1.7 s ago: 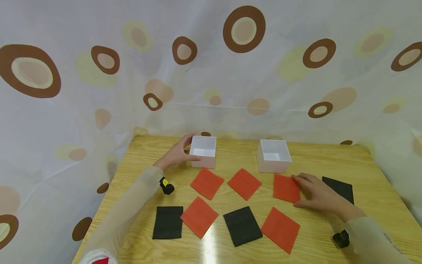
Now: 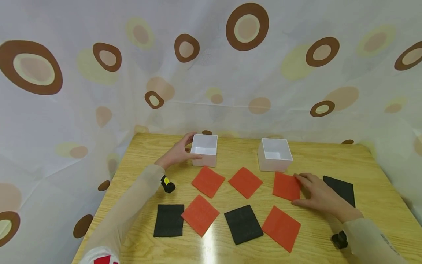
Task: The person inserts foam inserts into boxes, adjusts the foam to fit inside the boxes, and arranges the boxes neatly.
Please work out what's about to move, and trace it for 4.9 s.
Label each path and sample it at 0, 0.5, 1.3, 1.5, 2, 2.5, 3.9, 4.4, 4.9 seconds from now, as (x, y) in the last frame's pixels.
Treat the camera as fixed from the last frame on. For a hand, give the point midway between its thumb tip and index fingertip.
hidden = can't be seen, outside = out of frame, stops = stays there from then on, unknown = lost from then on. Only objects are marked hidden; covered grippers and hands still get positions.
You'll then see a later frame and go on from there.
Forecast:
red foam square: (287, 187) (287, 186) (287, 185) (286, 185) (286, 183) (284, 183) (259, 162) (240, 150) (222, 145)
right hand: (294, 187) (294, 187) (293, 186) (292, 185) (292, 184) (292, 184) (268, 163) (249, 151) (231, 145)

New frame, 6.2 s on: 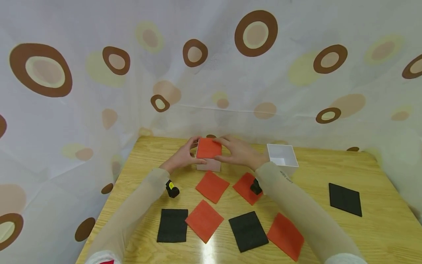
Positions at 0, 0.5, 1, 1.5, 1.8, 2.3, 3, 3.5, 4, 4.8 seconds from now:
right hand: (218, 149) (218, 149) (218, 149) (218, 150) (218, 150) (218, 150) (212, 158) (212, 160) stops

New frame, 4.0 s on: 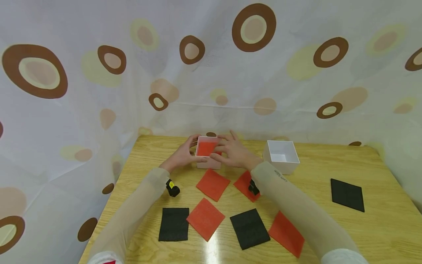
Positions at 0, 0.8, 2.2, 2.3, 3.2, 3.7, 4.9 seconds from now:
right hand: (217, 156) (215, 158) (247, 169) (251, 172) (268, 187) (282, 205) (296, 227)

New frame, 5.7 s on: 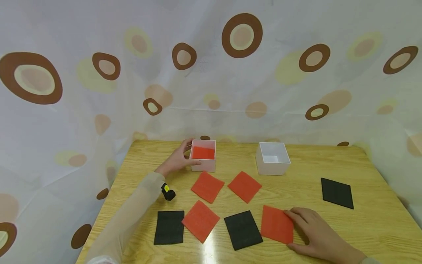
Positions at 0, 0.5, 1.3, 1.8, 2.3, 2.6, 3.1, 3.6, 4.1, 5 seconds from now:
red foam square: (278, 225) (276, 223) (273, 209) (263, 192) (246, 178) (234, 170) (219, 160) (208, 152) (204, 149) (203, 149)
right hand: (286, 223) (284, 224) (283, 207) (274, 191) (258, 178) (246, 171) (232, 160) (221, 153) (217, 149) (215, 149)

